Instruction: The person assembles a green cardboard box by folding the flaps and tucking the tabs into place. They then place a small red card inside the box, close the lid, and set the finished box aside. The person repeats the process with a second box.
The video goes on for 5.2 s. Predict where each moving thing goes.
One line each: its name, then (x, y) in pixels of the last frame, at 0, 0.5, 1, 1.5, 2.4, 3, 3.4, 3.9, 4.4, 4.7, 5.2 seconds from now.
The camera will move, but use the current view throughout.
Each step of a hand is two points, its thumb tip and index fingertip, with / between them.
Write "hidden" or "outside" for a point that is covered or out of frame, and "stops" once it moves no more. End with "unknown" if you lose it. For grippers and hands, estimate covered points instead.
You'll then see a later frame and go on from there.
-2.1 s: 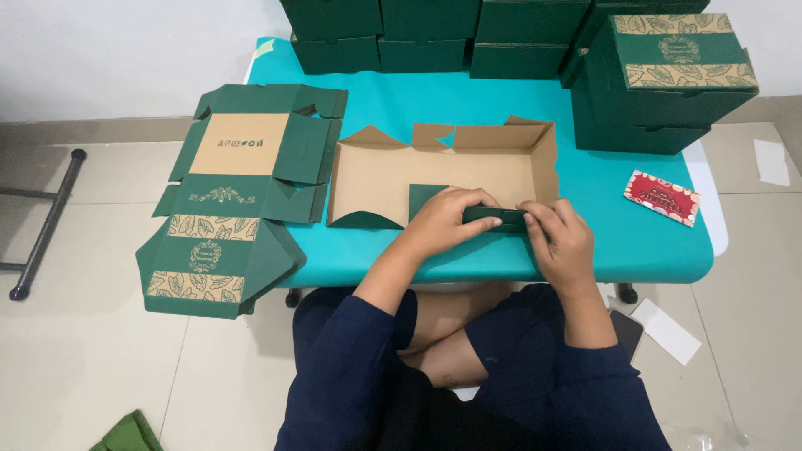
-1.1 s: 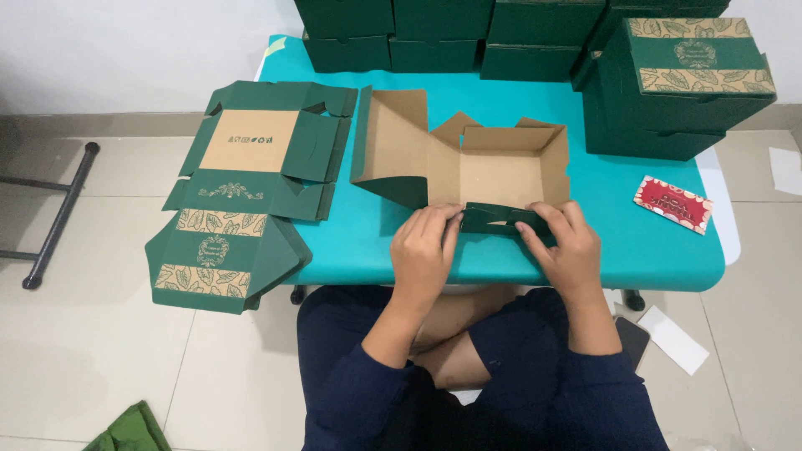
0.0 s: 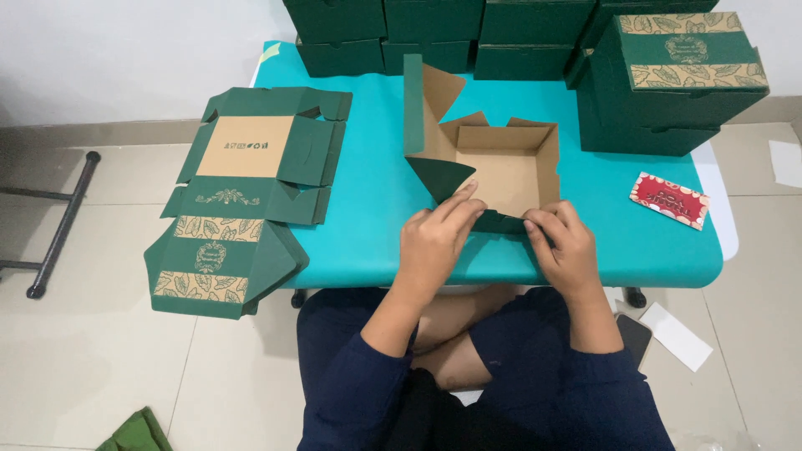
green cardboard box: (486, 160) (502, 161) (484, 161) (446, 170) (486, 144) (491, 147) (490, 144) (479, 148) (473, 152) stops
left hand: (479, 208)/(484, 206) (502, 224)/(499, 220) (442, 208)/(443, 198) (482, 248)/(466, 201) (461, 208)/(457, 204) (470, 208)/(461, 208) (470, 215)/(466, 209) (453, 206)/(444, 206) (455, 204)/(446, 202) (457, 212)/(451, 211) (465, 226)/(460, 199)
right hand: (527, 220)/(523, 215) (524, 221)/(519, 216) (557, 195)/(560, 166) (502, 230)/(491, 215) (509, 191)/(505, 187) (499, 197)/(486, 190) (483, 204)/(473, 194) (483, 206)/(468, 195) (478, 210)/(468, 199) (480, 210)/(469, 200) (490, 210)/(480, 204)

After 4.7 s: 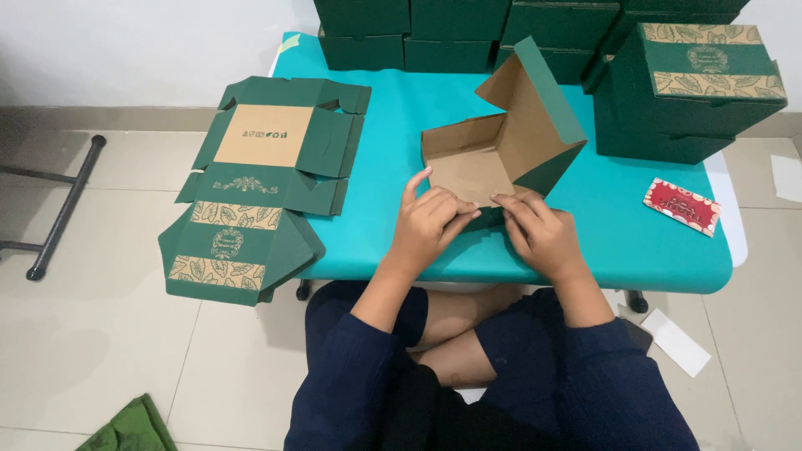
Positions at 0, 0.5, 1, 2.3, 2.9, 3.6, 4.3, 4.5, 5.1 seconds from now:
green cardboard box: (496, 153) (494, 152) (520, 198) (525, 200) (524, 194) (528, 217) (527, 215) stops
small red card: (682, 207) (682, 207) (682, 207) (673, 222) (497, 228) (506, 235) stops
left hand: (480, 211)/(473, 209) (488, 225)/(484, 198) (458, 173)/(460, 152) (461, 165)/(469, 156) (460, 164)/(470, 153) (476, 224)/(477, 160) (491, 267)/(473, 250) (568, 284)/(576, 249) (567, 282)/(575, 245)
right hand: (502, 209)/(492, 199) (510, 210)/(501, 204) (574, 198)/(559, 206) (692, 228)/(675, 217) (512, 207)/(498, 186) (603, 218)/(584, 169) (598, 215)/(584, 176) (598, 210)/(586, 177) (600, 215)/(587, 181)

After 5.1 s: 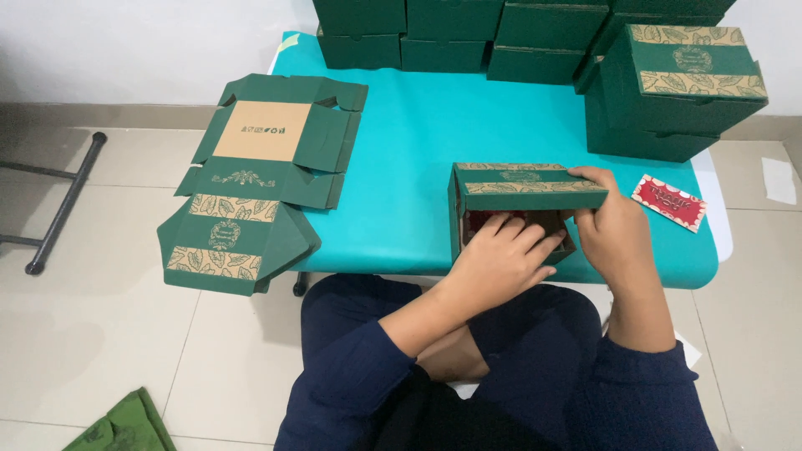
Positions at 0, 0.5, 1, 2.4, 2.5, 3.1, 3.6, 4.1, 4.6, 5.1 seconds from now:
green cardboard box: (521, 204) (517, 206) (514, 211) (512, 205) (513, 206) (511, 206) (512, 207) (509, 210) stops
left hand: (553, 272)/(560, 234) (547, 267)/(558, 232) (479, 232)/(453, 157) (444, 194)/(460, 161) (444, 194)/(459, 159) (442, 196)/(457, 159) (454, 235)/(459, 176) (463, 249)/(477, 226) (463, 250)/(470, 232) (463, 248)/(471, 235)
right hand: (586, 206)/(574, 174) (574, 218)/(569, 182) (584, 228)/(569, 182) (573, 212)/(569, 188) (572, 212)/(568, 188) (573, 216)/(569, 188) (566, 231)/(560, 189) (566, 240)/(552, 220) (551, 247)/(542, 227) (544, 252)/(539, 231)

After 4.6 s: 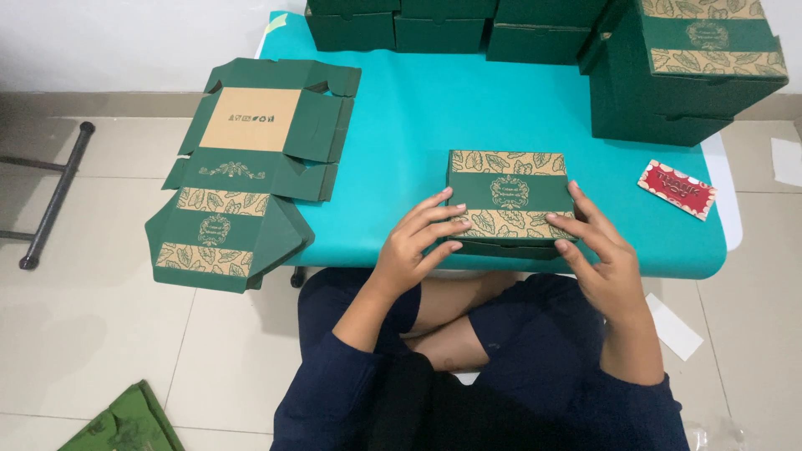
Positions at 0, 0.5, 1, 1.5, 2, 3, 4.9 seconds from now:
green cardboard box: (508, 200) (507, 201) (506, 196) (747, 47) outside hidden hidden
flat green cardboard box blank: (243, 168) (243, 168) (243, 168) (243, 168) (243, 168) (239, 171) (549, 104)
left hand: (464, 243)/(472, 225) (465, 241)/(473, 228) (462, 235)/(467, 223) (448, 235)/(456, 205) (452, 235)/(461, 220) (227, 290)/(214, 262) (270, 239)/(248, 203)
right hand: (557, 239)/(548, 218) (549, 244)/(545, 222) (508, 257)/(514, 232) (726, 128)/(783, 98) (744, 72)/(795, 12) (298, 263)/(261, 246) (648, 12)/(646, 4)

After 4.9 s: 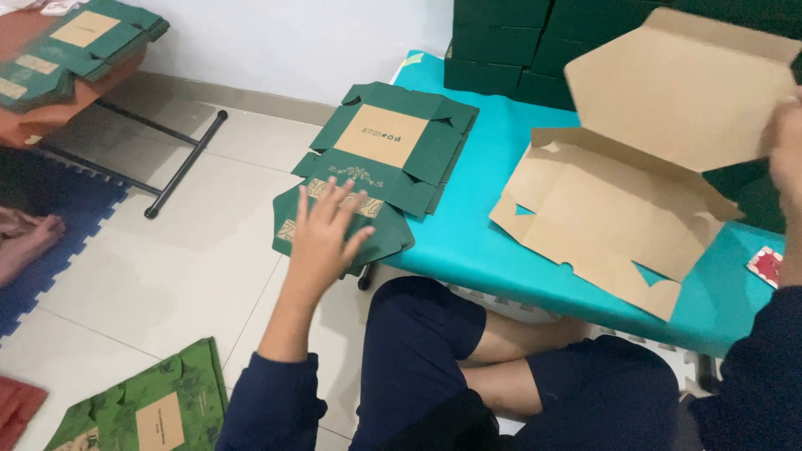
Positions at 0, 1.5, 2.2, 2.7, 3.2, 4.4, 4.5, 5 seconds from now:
flat green cardboard box blank: (645, 169) (595, 210) (591, 209) (593, 215) (589, 210) (600, 209) (600, 211) (588, 212)
left hand: (375, 230)/(366, 195) (507, 279)/(509, 273) (550, 320)/(556, 267) (546, 326)/(557, 267) (554, 314)/(545, 239) (557, 224)/(574, 193) (573, 221)/(597, 184) (588, 293)/(570, 229)
right hand: (770, 101)/(769, 94) (603, 308)/(592, 290) (552, 304)/(565, 268) (592, 305)/(600, 277) (596, 301)/(611, 268) (635, 239)/(629, 221) (634, 220)/(629, 199) (571, 247)/(580, 213)

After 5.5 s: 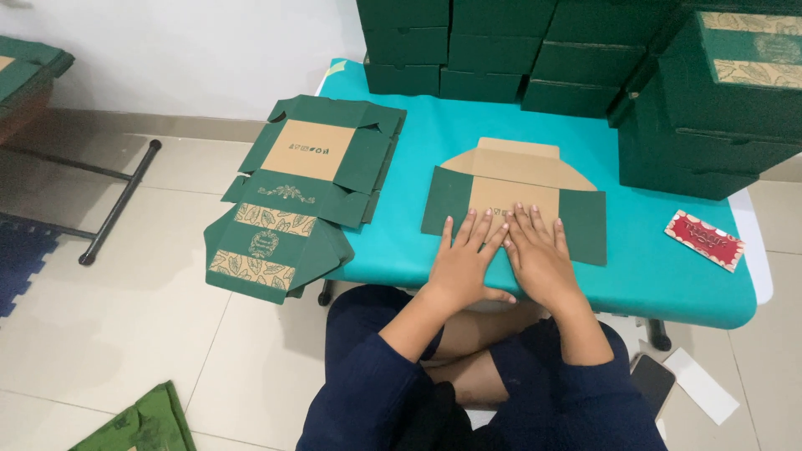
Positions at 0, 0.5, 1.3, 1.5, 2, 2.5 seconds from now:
flat green cardboard box blank: (515, 205) (515, 206) (521, 204) (526, 204) (538, 196) (518, 192)
left hand: (513, 302)/(504, 227) (509, 303)/(503, 228) (464, 239)/(446, 190) (461, 240)/(447, 197) (452, 198)/(447, 167) (504, 285)/(482, 232)
right hand: (506, 242)/(508, 215) (507, 242)/(514, 217) (557, 257)/(619, 199) (557, 258)/(623, 197) (611, 229)/(635, 201) (521, 256)/(510, 243)

